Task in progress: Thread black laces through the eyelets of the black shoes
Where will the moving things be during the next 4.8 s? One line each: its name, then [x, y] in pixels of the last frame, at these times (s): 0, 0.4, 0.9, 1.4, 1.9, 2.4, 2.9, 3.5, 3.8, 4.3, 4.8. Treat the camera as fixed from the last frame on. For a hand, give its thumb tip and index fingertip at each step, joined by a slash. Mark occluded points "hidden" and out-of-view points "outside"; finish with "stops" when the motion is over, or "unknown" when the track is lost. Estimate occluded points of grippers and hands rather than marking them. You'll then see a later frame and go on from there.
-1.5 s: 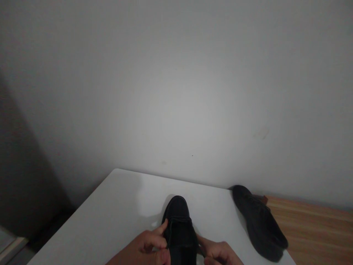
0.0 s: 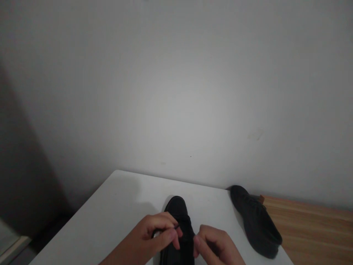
left hand: [178, 231]/[178, 254] [186, 230]/[183, 251] [175, 226]/[182, 226] [154, 196]/[156, 195] [149, 194]/[151, 192] [146, 191]/[147, 191] [164, 227]/[163, 225] [167, 229]/[168, 229] [169, 229]/[167, 229] stops
right hand: [190, 238]/[191, 260] [196, 219]/[190, 240] [190, 211]/[186, 216] [213, 199]/[209, 205] [217, 204]/[216, 209] [220, 207]/[216, 210] [200, 219]/[200, 222] [199, 221]/[201, 226] [200, 221]/[202, 228] [192, 226]/[197, 231] [190, 227]/[195, 232]

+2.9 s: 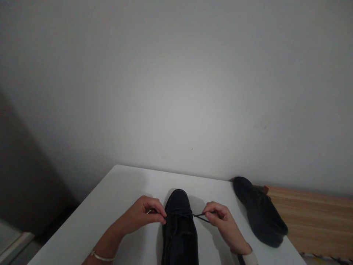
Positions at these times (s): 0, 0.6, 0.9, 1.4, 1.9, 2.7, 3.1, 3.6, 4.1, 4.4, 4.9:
left hand: [166, 221]/[165, 219] [170, 223]/[170, 223] [171, 223]/[170, 223] [171, 225]/[170, 224] [172, 225]/[170, 224] [168, 225]/[169, 221] [165, 228]/[172, 224] [166, 225]/[170, 224] [165, 227]/[170, 226] [167, 226]/[171, 226] [170, 228]/[172, 223]
right hand: [204, 213]/[203, 215] [202, 214]/[204, 219] [203, 215]/[206, 221] [195, 219]/[200, 224] [193, 221]/[198, 225] [194, 222]/[195, 225] [196, 225]/[195, 230] [197, 225]/[190, 225] [193, 223]/[184, 224] [191, 225]/[181, 224] [184, 225]/[175, 227]

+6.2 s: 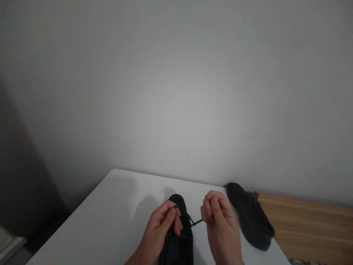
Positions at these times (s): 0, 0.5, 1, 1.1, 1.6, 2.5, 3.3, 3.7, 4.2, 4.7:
black shoelace: [186, 219] [186, 214] [186, 207] [186, 208] [187, 211] [179, 221] stops
left hand: [176, 206]/[179, 216] [191, 205]/[189, 219] [190, 205]/[192, 218] [191, 206]/[193, 219] [191, 212]/[187, 229] [154, 201]/[159, 199] [161, 226]/[166, 232] [161, 227]/[165, 233] [163, 228]/[166, 235] [164, 229]/[168, 236]
right hand: [213, 195]/[205, 200] [191, 195]/[185, 202] [215, 195]/[208, 185] [210, 203]/[201, 194] [193, 212]/[191, 214] [211, 215]/[207, 218] [201, 231]/[201, 236] [202, 234]/[201, 237] [200, 233]/[200, 234] [196, 233]/[196, 236]

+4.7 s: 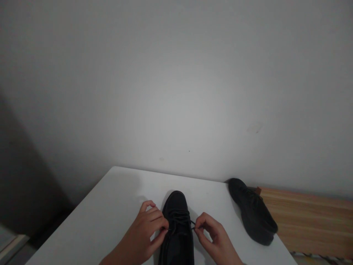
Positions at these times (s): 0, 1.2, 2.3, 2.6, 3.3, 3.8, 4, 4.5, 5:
black shoelace: [179, 220] [179, 221] [182, 221] [182, 222] [181, 221] [181, 212] [183, 206] [180, 208] [180, 208]
left hand: [164, 226]/[168, 234] [166, 231]/[173, 234] [174, 230]/[180, 235] [172, 217]/[175, 223] [184, 224]/[185, 217] [182, 216]/[182, 220] [183, 209]/[184, 215] [184, 207]/[184, 219] [183, 212]/[183, 220]
right hand: [196, 229]/[197, 233] [196, 234]/[189, 222] [192, 231]/[186, 234] [201, 219]/[194, 223] [182, 218]/[178, 221] [186, 205]/[183, 204] [194, 199]/[189, 192] [188, 202]/[185, 192] [188, 207]/[182, 196]

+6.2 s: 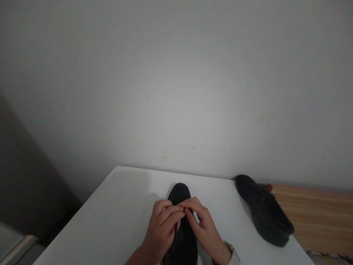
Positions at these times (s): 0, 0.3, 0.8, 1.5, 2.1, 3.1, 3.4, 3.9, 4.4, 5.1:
left hand: [181, 216]/[187, 215] [180, 213]/[182, 213] [180, 212]/[179, 215] [181, 218]/[181, 224] [186, 222]/[186, 223] [183, 217]/[180, 219] [182, 221]/[175, 220] [174, 219]/[176, 221] [175, 216]/[179, 226] [175, 214]/[178, 219]
right hand: [185, 209]/[177, 208] [184, 209]/[181, 211] [195, 200]/[194, 197] [200, 198]/[202, 196] [193, 218]/[191, 219] [190, 220]/[189, 225] [188, 224]/[188, 228] [185, 209]/[180, 213] [182, 212]/[180, 216] [186, 213]/[184, 215]

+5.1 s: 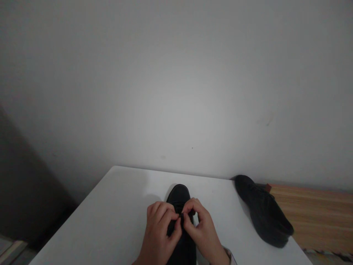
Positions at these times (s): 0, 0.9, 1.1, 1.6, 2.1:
black shoe: [180, 227] [180, 227] [180, 227] [196, 227] [210, 227]
black shoelace: [180, 213] [182, 213] [182, 212] [182, 216] [210, 206]
left hand: [175, 216]/[178, 222] [175, 224]/[179, 231] [177, 221]/[179, 230] [169, 211]/[171, 224] [170, 214]/[169, 228]
right hand: [186, 215]/[185, 217] [189, 211]/[187, 213] [189, 208]/[187, 207] unknown

